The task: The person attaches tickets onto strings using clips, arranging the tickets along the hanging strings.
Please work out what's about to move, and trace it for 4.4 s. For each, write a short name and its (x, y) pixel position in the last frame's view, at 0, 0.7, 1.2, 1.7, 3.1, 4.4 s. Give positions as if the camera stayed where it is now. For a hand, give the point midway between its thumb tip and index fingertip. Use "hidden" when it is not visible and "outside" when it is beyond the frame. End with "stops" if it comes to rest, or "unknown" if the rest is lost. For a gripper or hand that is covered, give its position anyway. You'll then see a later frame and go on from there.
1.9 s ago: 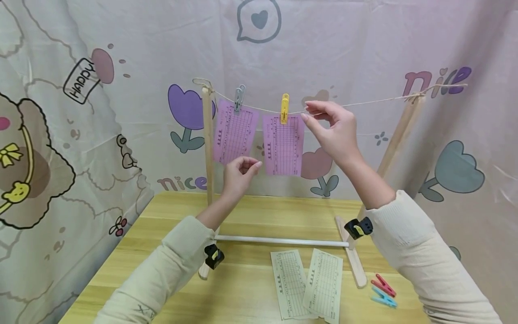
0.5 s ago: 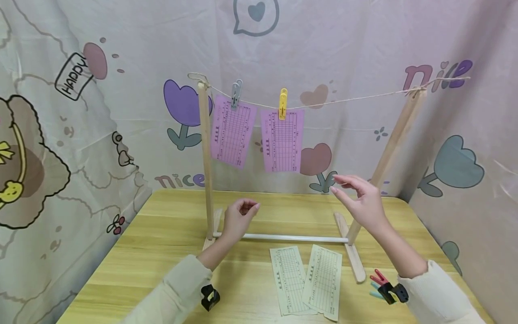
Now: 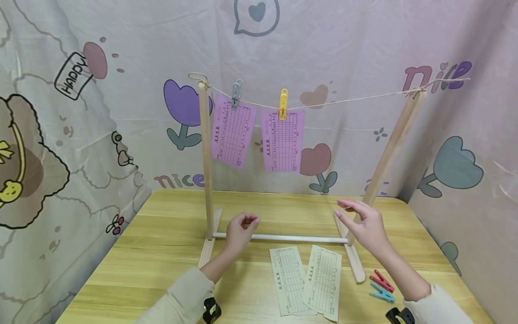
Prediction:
pale yellow ticket: (291, 281) (291, 281) (291, 281) (291, 281) (286, 281) (274, 272)
light blue clothespin: (382, 293) (382, 293) (382, 293) (382, 293) (377, 288) (366, 271)
left hand: (253, 221) (260, 245) (262, 253) (266, 257) (267, 260) (261, 249)
right hand: (335, 209) (341, 237) (357, 257) (369, 277) (366, 291) (363, 268)

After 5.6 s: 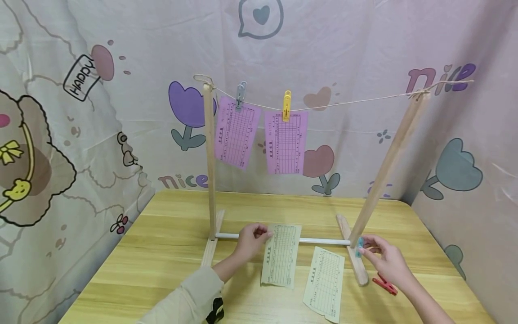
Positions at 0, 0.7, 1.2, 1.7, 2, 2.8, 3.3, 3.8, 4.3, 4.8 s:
pale yellow ticket: (281, 256) (286, 244) (290, 235) (295, 223) (301, 215) (311, 197) (320, 184) (326, 169) (331, 157) (330, 153)
light blue clothespin: (359, 247) (359, 231) (357, 221) (358, 212) (360, 202) (362, 167) (363, 144) (358, 113) (345, 91) (337, 92)
left hand: (266, 235) (270, 223) (273, 216) (276, 203) (283, 195) (292, 177) (300, 163) (307, 148) (309, 136) (308, 131)
right hand: (358, 246) (357, 231) (357, 221) (360, 212) (362, 202) (366, 166) (367, 140) (361, 108) (346, 82) (338, 81)

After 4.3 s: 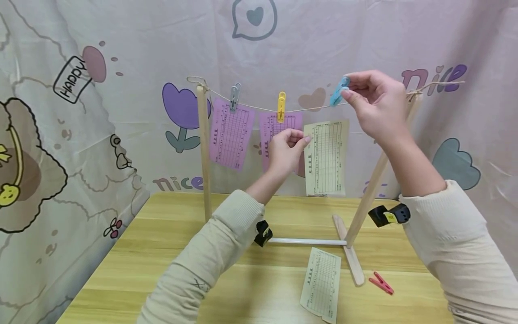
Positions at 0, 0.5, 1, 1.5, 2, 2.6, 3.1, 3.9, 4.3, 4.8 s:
pale yellow ticket: (326, 158) (325, 154) (325, 154) (324, 153) (321, 149) (326, 146) stops
light blue clothespin: (339, 92) (331, 94) (331, 101) (330, 107) stops
left hand: (304, 137) (303, 133) (303, 132) (303, 130) (300, 130) (294, 152) (295, 164) (290, 190) (289, 199) (292, 212)
right hand: (340, 83) (331, 82) (331, 89) (330, 98) (326, 93) (329, 92) (346, 92) (352, 148) (353, 175) (357, 196)

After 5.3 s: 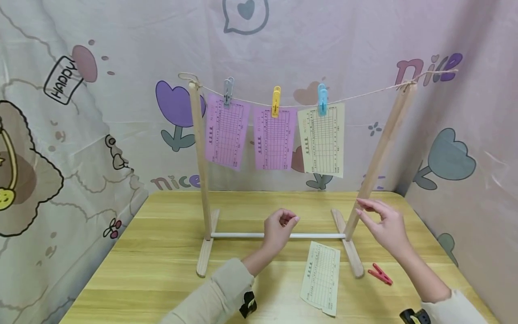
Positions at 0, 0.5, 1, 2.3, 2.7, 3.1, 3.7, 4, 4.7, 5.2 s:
pale yellow ticket: (321, 278) (321, 278) (321, 278) (321, 277) (318, 279) (312, 281) (312, 282) (311, 281) (310, 282) (306, 278)
red clothespin: (381, 274) (381, 274) (381, 274) (377, 267) (377, 266) (378, 266) (378, 266) (379, 263) (382, 258) (381, 246)
left hand: (293, 219) (294, 234) (292, 247) (305, 270) (303, 271) (298, 271) (297, 273) (297, 274) (296, 272) (293, 267)
right hand: (357, 208) (360, 227) (368, 244) (370, 267) (368, 270) (368, 271) (369, 271) (371, 268) (378, 252) (379, 243)

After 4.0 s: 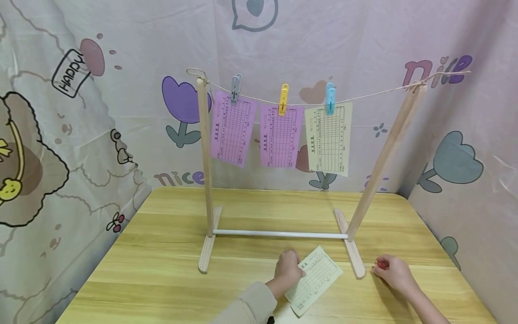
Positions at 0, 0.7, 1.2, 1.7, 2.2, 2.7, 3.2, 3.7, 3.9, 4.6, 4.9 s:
pale yellow ticket: (313, 280) (312, 281) (308, 277) (310, 261) (315, 249) (320, 243) (326, 236) (329, 228) (330, 224) (338, 210) (343, 202)
red clothespin: (382, 265) (385, 259) (384, 247) (382, 235) (382, 225) (381, 214) (381, 200) (384, 186) (388, 180) (396, 162) (404, 146)
left hand: (298, 273) (297, 271) (295, 266) (296, 252) (298, 241) (303, 235) (307, 228) (309, 221) (309, 216) (317, 203) (321, 196)
right hand: (373, 269) (380, 254) (382, 244) (380, 234) (380, 223) (380, 213) (382, 198) (385, 184) (388, 178) (400, 159) (408, 143)

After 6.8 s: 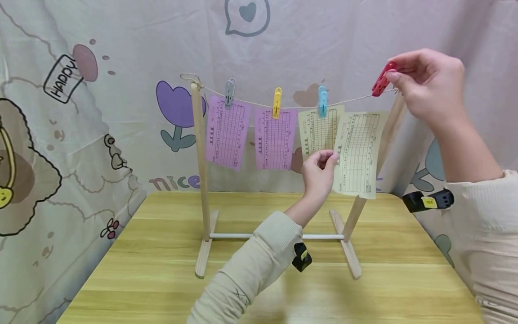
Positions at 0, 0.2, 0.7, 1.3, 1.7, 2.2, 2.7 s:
pale yellow ticket: (359, 155) (360, 154) (359, 154) (358, 153) (358, 151) (362, 151) (363, 145)
red clothespin: (384, 79) (380, 83) (379, 91) (374, 98) stops
right hand: (386, 67) (383, 70) (381, 80) (375, 86) (375, 87) (374, 89) (369, 85)

